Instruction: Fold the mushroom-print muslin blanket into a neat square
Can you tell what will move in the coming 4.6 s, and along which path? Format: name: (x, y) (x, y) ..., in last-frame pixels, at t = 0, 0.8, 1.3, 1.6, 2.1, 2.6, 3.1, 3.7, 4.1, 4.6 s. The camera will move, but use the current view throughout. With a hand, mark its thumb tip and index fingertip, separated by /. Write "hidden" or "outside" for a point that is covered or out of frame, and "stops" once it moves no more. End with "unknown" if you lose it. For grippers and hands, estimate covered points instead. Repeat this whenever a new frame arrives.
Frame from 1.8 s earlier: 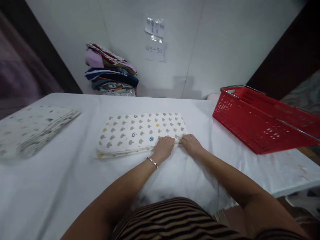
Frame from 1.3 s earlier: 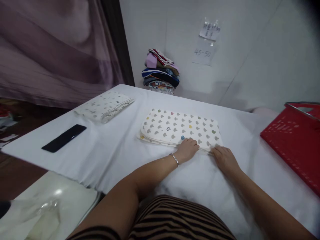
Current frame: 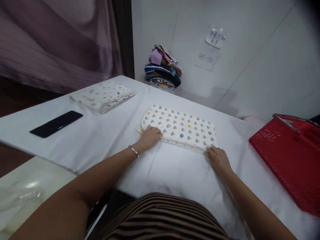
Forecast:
left hand: (160, 137)/(161, 138) (160, 135)/(157, 139) (157, 136)/(156, 139) (157, 136)/(156, 139) (157, 136)/(157, 139) (155, 136)/(157, 137) (156, 135)/(157, 136) (154, 135)/(155, 136) (155, 136)/(156, 137) (175, 143)/(178, 138)

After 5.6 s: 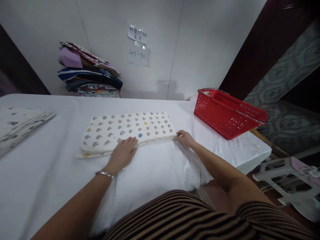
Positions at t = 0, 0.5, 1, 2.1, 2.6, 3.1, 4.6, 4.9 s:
white mushroom-print muslin blanket: (130, 131) (130, 132) (129, 132) (133, 132) (147, 132) (147, 132) (145, 132) (143, 132)
left hand: (135, 148)/(138, 141) (135, 148)/(138, 141) (135, 149)/(138, 141) (129, 148)/(131, 148) (132, 149)/(132, 152) (110, 148)/(111, 152) (113, 153)/(115, 155) (112, 153)/(113, 157)
right hand: (175, 138)/(176, 135) (177, 136)/(176, 136) (177, 135)/(176, 136) (169, 131)/(172, 134) (176, 129)/(179, 128) (172, 128)/(172, 125) (123, 152)/(121, 154) (123, 153)/(122, 155)

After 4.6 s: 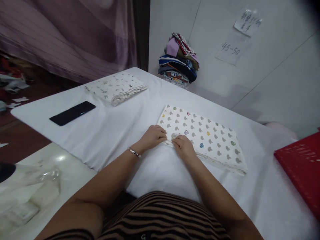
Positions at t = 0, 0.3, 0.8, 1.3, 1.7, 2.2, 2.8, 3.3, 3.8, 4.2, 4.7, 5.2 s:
left hand: (166, 138)/(166, 140) (166, 138)/(165, 141) (166, 137)/(165, 140) (164, 139)/(163, 141) (164, 140)/(164, 141) (164, 141)/(165, 141) (163, 142)/(162, 143) (163, 139)/(162, 141) (162, 141)/(161, 142) stops

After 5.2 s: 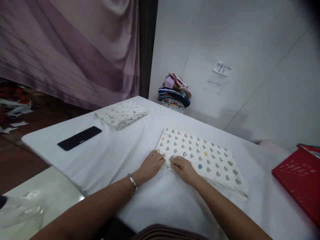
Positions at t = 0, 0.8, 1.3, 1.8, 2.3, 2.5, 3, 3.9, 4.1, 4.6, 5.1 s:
white mushroom-print muslin blanket: (200, 159) (194, 153) (191, 154) (188, 153) (188, 152) (190, 153) (192, 153) (197, 153) stops
left hand: (162, 162)/(164, 163) (160, 165)/(163, 165) (164, 159)/(164, 162) (164, 158)/(161, 161) (164, 157)/(162, 158) (163, 156)/(162, 155) (165, 156)/(164, 155) (172, 162)/(170, 160) (172, 162)/(170, 160) (172, 164)/(172, 162) (167, 165)/(173, 163)
right hand: (174, 163)/(169, 164) (164, 135)/(165, 130) (177, 138)/(179, 133) (189, 140)/(191, 135) (210, 142)/(212, 139) (227, 151)/(230, 149) (227, 159)/(229, 162) (249, 175)/(252, 182) (245, 177)/(250, 184) (246, 181)/(248, 184) (244, 180)/(248, 186)

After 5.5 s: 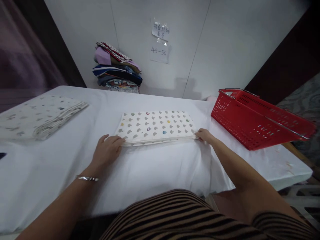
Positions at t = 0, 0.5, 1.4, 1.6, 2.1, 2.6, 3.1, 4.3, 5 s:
left hand: (120, 146)/(126, 142) (132, 147)/(135, 142) (154, 144)/(153, 143) (154, 143)/(153, 143) (155, 144)/(153, 144) (154, 144)/(153, 143) (150, 144)/(153, 144) (134, 138)/(134, 134) (136, 138)/(133, 132)
right hand: (195, 133)/(197, 134) (187, 132)/(185, 131) (169, 140)/(166, 140) (170, 139)/(167, 140) (169, 141)/(167, 140) (169, 141)/(167, 139) (169, 140)/(166, 140) (169, 141)/(166, 141) (185, 129)/(185, 125)

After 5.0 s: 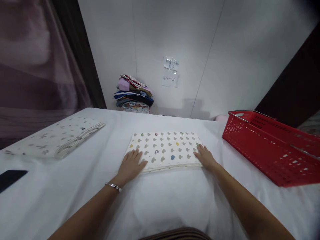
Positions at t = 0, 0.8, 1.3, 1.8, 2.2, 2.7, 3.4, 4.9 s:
left hand: (145, 161)/(142, 154) (147, 138)/(142, 134) (141, 133)/(134, 135) unknown
right hand: (196, 153)/(196, 147) (181, 138)/(183, 133) (190, 133)/(194, 135) (191, 130)/(195, 131) (190, 132)/(193, 130) (172, 138)/(172, 133) (173, 147)/(173, 141) (205, 156)/(210, 160)

